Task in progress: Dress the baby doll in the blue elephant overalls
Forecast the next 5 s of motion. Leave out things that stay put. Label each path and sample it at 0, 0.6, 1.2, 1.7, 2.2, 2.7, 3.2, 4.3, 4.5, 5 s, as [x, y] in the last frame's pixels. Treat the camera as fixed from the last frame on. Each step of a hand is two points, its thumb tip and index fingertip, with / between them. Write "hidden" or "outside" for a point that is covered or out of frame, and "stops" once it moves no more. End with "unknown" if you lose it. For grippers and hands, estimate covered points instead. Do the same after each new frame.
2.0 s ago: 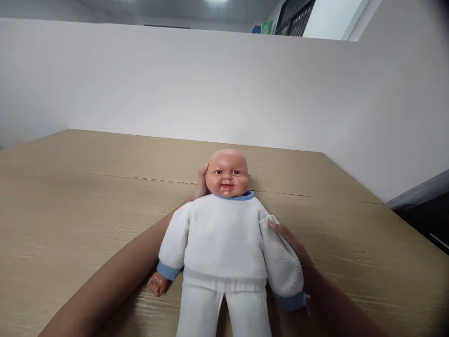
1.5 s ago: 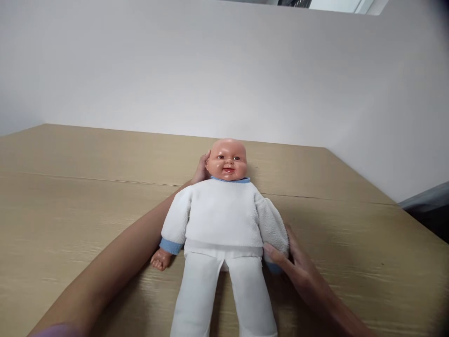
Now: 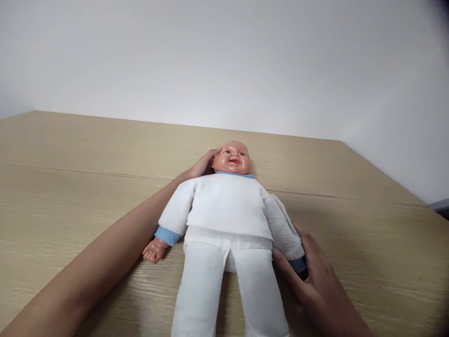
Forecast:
baby doll: [229, 226] [228, 218] [225, 240] stops
blue elephant overalls: hidden hidden outside outside hidden hidden outside [284, 311] [280, 311] [257, 285]
left hand: [222, 147]/[234, 158] [218, 148]/[227, 155] [91, 296]/[111, 259] outside unknown

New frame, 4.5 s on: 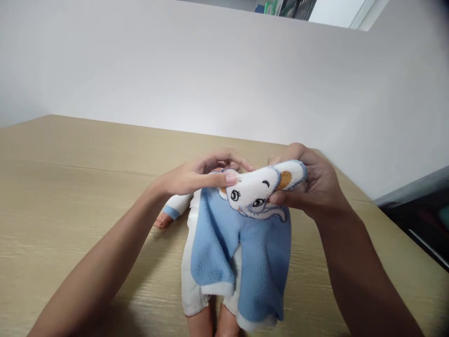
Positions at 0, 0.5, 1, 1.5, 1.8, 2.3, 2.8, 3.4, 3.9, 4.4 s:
blue elephant overalls: [242, 236] [233, 231] [227, 221] [239, 225] [238, 225] [244, 218] [248, 208] [237, 266] [220, 300] [218, 257]
left hand: [240, 178]/[248, 175] [237, 160]/[230, 159] [249, 180]/[240, 171] [232, 196]/[248, 175] [237, 171]/[249, 171] [243, 184]/[245, 181] [224, 218]/[210, 212] [224, 308]/[220, 269] [197, 313]/[198, 283] [201, 258]/[201, 243]
right hand: [263, 201]/[281, 176] [260, 223]/[244, 197] [242, 235]/[222, 190] [250, 225]/[227, 174] [253, 254]/[230, 231] [260, 246]/[238, 225] [265, 213]/[237, 198] [243, 314]/[220, 247] [222, 312]/[223, 310] [221, 258]/[227, 255]

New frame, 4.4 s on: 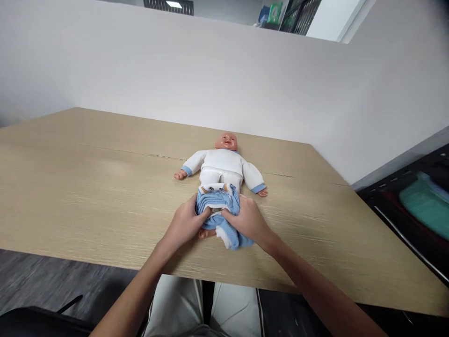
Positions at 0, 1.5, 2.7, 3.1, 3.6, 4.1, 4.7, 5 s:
blue elephant overalls: [221, 213] [216, 212] [230, 217] [232, 219] [236, 217] [242, 212] [239, 210] [239, 206]
left hand: [210, 205]/[209, 200] [195, 204]/[196, 200] [235, 207]/[235, 199] [231, 217]/[244, 207] [244, 201]/[250, 203] [238, 216]/[244, 217] [237, 217]/[248, 211] [238, 206]/[246, 206]
right hand: [224, 209]/[228, 208] [219, 213]/[219, 209] [250, 212]/[241, 204] [252, 219]/[243, 213] [259, 220]/[246, 215] unknown

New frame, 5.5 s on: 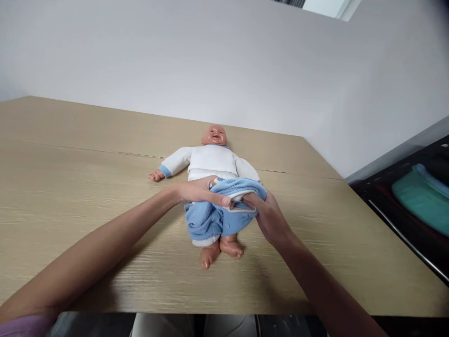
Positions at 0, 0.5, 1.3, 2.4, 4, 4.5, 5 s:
blue elephant overalls: [222, 210] [224, 234] [221, 245] [224, 233] [211, 216] [208, 209] [206, 217]
left hand: [233, 207]/[232, 206] [236, 220]/[233, 214] [219, 238]/[227, 217] [220, 233]/[235, 210] [192, 192]/[201, 191] [193, 166]/[189, 175] unknown
right hand: [239, 193]/[236, 191] [232, 243]/[235, 219] [234, 266]/[237, 253] [232, 244]/[248, 227] unknown

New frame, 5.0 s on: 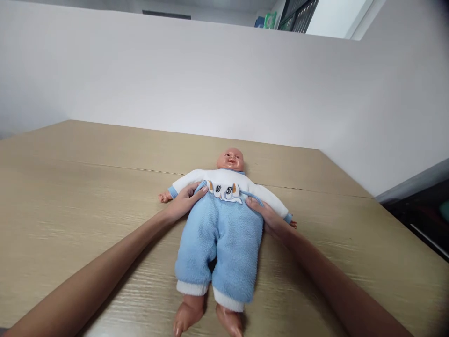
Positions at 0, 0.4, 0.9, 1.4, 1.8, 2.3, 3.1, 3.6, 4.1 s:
blue elephant overalls: [222, 239] [221, 240] [220, 238] [226, 223] [230, 225] [226, 230] [222, 229] [222, 231] [222, 228]
right hand: [246, 200]/[243, 203] [256, 208]/[246, 203] [248, 224]/[246, 221] [255, 199]/[242, 201] [255, 199]/[241, 204] [252, 203]/[244, 207] [252, 192]/[252, 196] [249, 198]/[246, 201] [250, 197]/[245, 192]

